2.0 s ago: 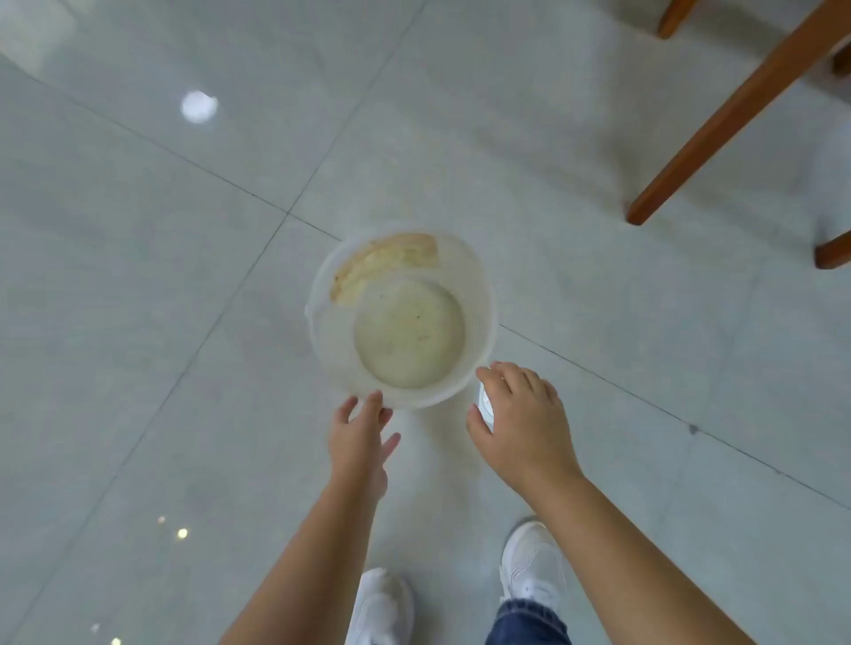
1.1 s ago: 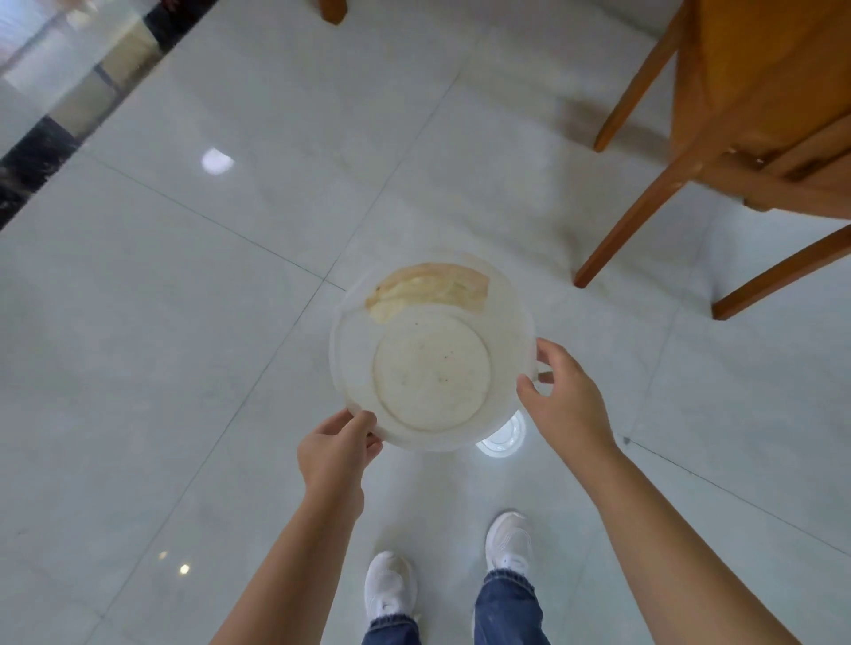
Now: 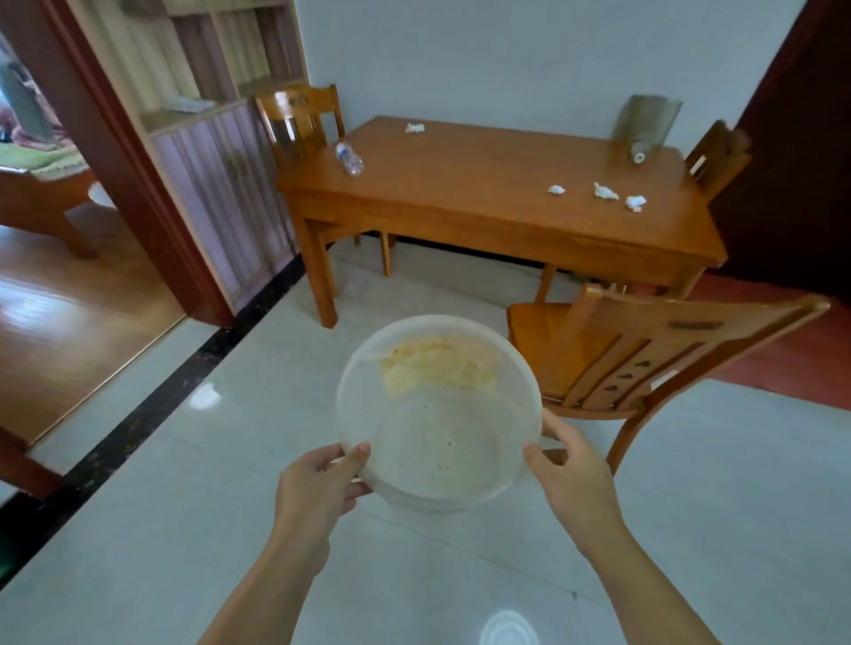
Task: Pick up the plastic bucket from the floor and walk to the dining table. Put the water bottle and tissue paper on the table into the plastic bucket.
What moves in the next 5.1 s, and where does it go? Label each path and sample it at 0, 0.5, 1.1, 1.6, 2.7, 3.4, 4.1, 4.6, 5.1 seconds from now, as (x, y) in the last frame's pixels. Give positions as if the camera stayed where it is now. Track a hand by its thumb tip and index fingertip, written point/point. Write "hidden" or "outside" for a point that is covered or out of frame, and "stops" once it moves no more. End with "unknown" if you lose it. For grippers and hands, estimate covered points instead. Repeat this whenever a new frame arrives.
translucent plastic bucket: (439, 412) (521, 328) (452, 284) (368, 211) (309, 119) (282, 91) (281, 90) (289, 91) (315, 89)
clear water bottle with blue label: (350, 160) (350, 160) (350, 160) (350, 160) (350, 160) (350, 160) (349, 157) (353, 109) (329, 61)
left hand: (365, 443)/(359, 444) (452, 353)/(453, 355) (406, 307)/(407, 309) (325, 222)/(324, 224) (279, 103)/(277, 109) (261, 80)/(261, 82) (267, 78)/(263, 86) (270, 83)/(269, 89) (297, 77)/(291, 78)
right hand: (523, 440)/(531, 403) (628, 342)/(636, 308) (583, 273)/(587, 242) (453, 189)/(458, 168) (369, 124)/(369, 113) (344, 124)/(349, 120) (343, 157)/(353, 150) (346, 111)/(358, 102) (321, 64)/(335, 55)

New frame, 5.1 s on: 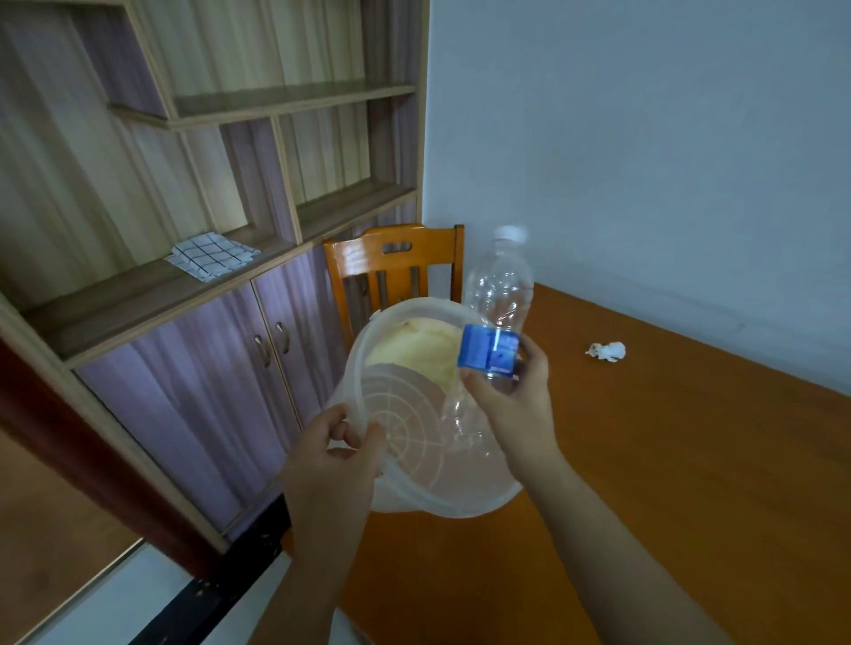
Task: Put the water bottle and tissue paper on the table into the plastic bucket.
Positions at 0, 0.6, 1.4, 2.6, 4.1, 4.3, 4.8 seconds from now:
translucent plastic bucket: (428, 410) (458, 406) (451, 418) (622, 534) outside outside outside
clear water bottle with blue label: (489, 348) (468, 379) (473, 420) (658, 560) outside outside outside
left hand: (376, 419)/(359, 405) (408, 429)/(375, 392) (376, 430)/(355, 403) (541, 502)/(531, 484) outside outside outside
right hand: (463, 369)/(509, 328) (437, 396)/(479, 370) (476, 403)/(520, 366) (767, 621)/(804, 569) outside outside outside

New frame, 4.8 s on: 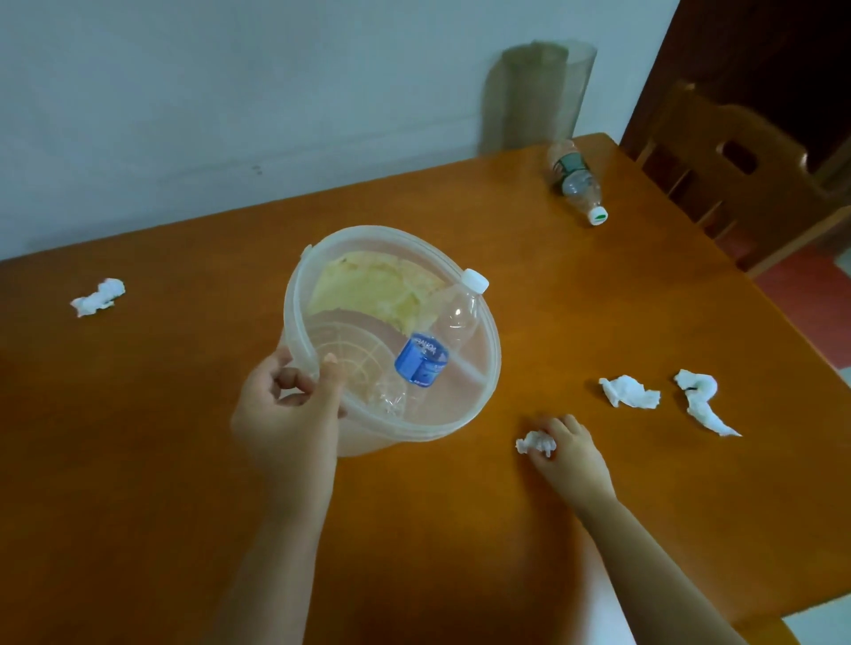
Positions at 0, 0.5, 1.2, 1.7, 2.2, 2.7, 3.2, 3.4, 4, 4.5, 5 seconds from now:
translucent plastic bucket: (390, 339) (414, 338) (532, 352) (542, 315) (544, 282) (536, 282) (549, 319) (557, 336) (636, 449) outside hidden
clear water bottle with blue label: (424, 355) (448, 354) (575, 368) (579, 335) (575, 301) (568, 300) (586, 340) (596, 360) (702, 488) outside hidden
small crumpled white tissue: (536, 443) (565, 419) (566, 392) hidden hidden hidden hidden hidden hidden hidden hidden
crumpled white tissue: (629, 392) (629, 392) (629, 392) (629, 392) (629, 392) (625, 396) (657, 445) (693, 392) (671, 578) outside hidden
left hand: (330, 353)/(307, 345) (353, 351)/(324, 339) (458, 355)/(434, 331) (483, 316)/(450, 296) (496, 282)/(466, 272) (486, 291)/(463, 283) (487, 323)/(464, 310) (495, 339)/(464, 319) (533, 433)/(501, 403) outside unknown
right hand: (529, 441)/(536, 423) (568, 423)/(573, 407) (572, 376)/(573, 345) (676, 383)/(683, 356) (630, 388)/(643, 364) (625, 395)/(627, 382) (673, 438)/(672, 442) (722, 401)/(725, 401) (752, 505)/(756, 470) unknown

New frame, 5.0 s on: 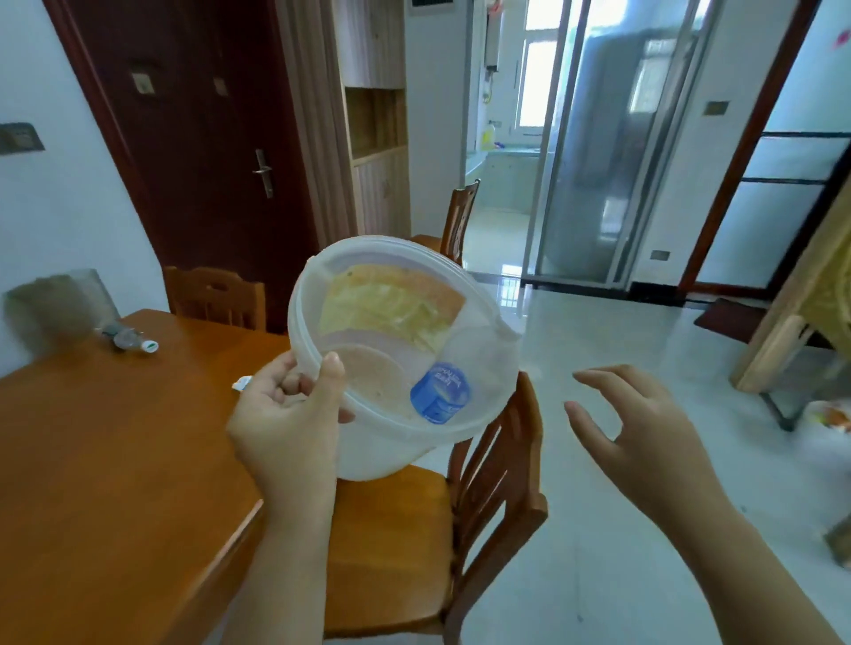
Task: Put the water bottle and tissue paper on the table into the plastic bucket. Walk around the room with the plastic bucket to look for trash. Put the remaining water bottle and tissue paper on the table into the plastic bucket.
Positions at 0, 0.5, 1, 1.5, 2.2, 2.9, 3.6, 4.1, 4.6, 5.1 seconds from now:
translucent plastic bucket: (399, 352) (752, 356) (772, 362) (691, 311) (580, 252) (460, 233) (388, 228) (316, 263) (273, 299) (233, 319)
clear water bottle with blue label: (445, 388) (813, 408) (810, 393) (704, 317) (594, 256) (471, 234) (394, 228) (321, 262) (276, 297) (233, 316)
left hand: (328, 355)/(308, 344) (690, 339)/(660, 327) (710, 340)/(699, 335) (647, 302)/(647, 295) (555, 251)/(553, 248) (447, 235)/(444, 233) (395, 230)/(391, 235) (331, 268)/(325, 275) (288, 303)/(290, 304) (254, 320)/(257, 320)
right hand: (565, 410)/(572, 378) outside outside (735, 316)/(737, 304) (609, 253)/(605, 246) (479, 226)/(473, 221) (395, 238)/(385, 233) (325, 277)/(311, 273) (275, 330)/(261, 331) (260, 376)/(238, 384)

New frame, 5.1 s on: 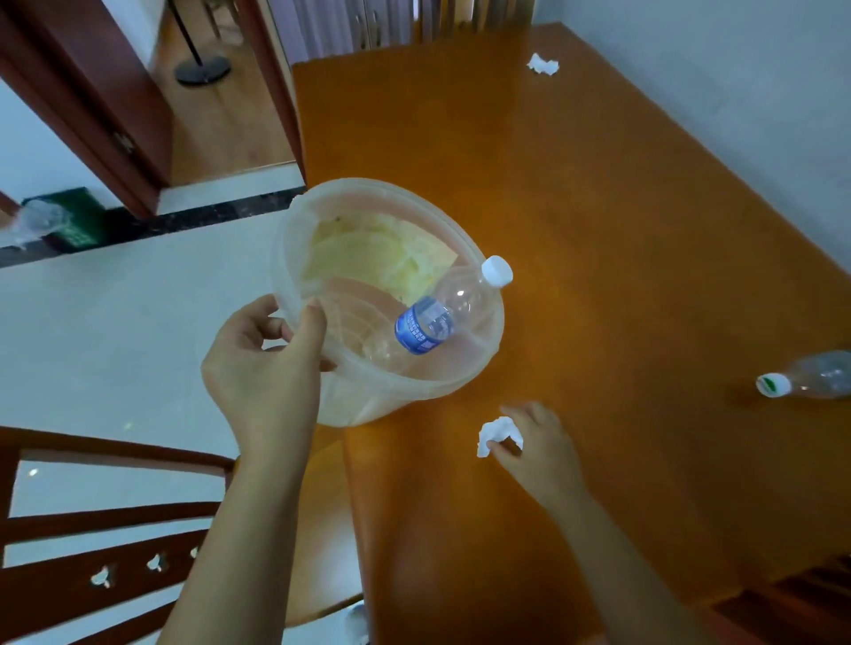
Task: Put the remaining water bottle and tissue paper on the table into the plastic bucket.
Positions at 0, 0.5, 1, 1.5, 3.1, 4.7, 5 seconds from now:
translucent plastic bucket: (387, 298) (393, 309) (409, 342) (450, 392) hidden outside outside
clear water bottle with blue label: (428, 322) (433, 331) (455, 369) (508, 436) hidden outside outside
long twisted white tissue: (499, 434) (505, 446) (586, 420) (558, 369) hidden outside outside
left hand: (307, 297)/(286, 290) (310, 307)/(291, 300) (324, 332)/(305, 323) (345, 374)/(316, 364) unknown
right hand: (490, 437)/(503, 404) (512, 445)/(512, 430) (587, 427)/(595, 412) (575, 396)/(579, 352) unknown

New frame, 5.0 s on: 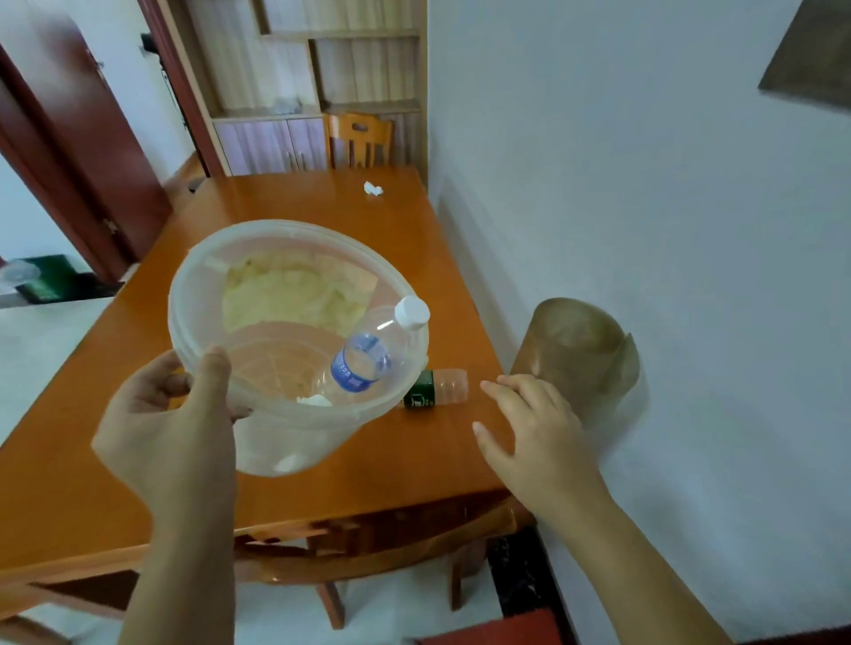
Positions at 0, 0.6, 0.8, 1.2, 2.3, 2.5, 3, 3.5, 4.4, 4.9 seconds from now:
translucent plastic bucket: (298, 340) (267, 316) (260, 310) (262, 319) (283, 315) (297, 305) (321, 287) (305, 295) (241, 309) outside
clear water bottle with blue label: (363, 360) (316, 327) (304, 319) (303, 329) (324, 314) (335, 304) (349, 295) (333, 283) (270, 297) (59, 365)
clear water bottle with green label: (423, 390) (423, 390) (404, 390) (413, 397) (439, 317) (437, 257) (386, 239) (367, 318) (296, 333) (135, 389)
long twisted white tissue: (314, 400) (281, 361) (273, 351) (276, 361) (300, 352) (309, 340) (328, 324) (314, 331) hidden hidden
right hand: (478, 421)/(486, 382) (410, 365)/(413, 338) (400, 376)/(400, 353) (391, 390)/(388, 365) (415, 303)/(432, 267) (418, 233)/(439, 202) (376, 203)/(413, 169) (365, 279)/(406, 220) (351, 312)/(355, 267) (222, 389)/(211, 331)

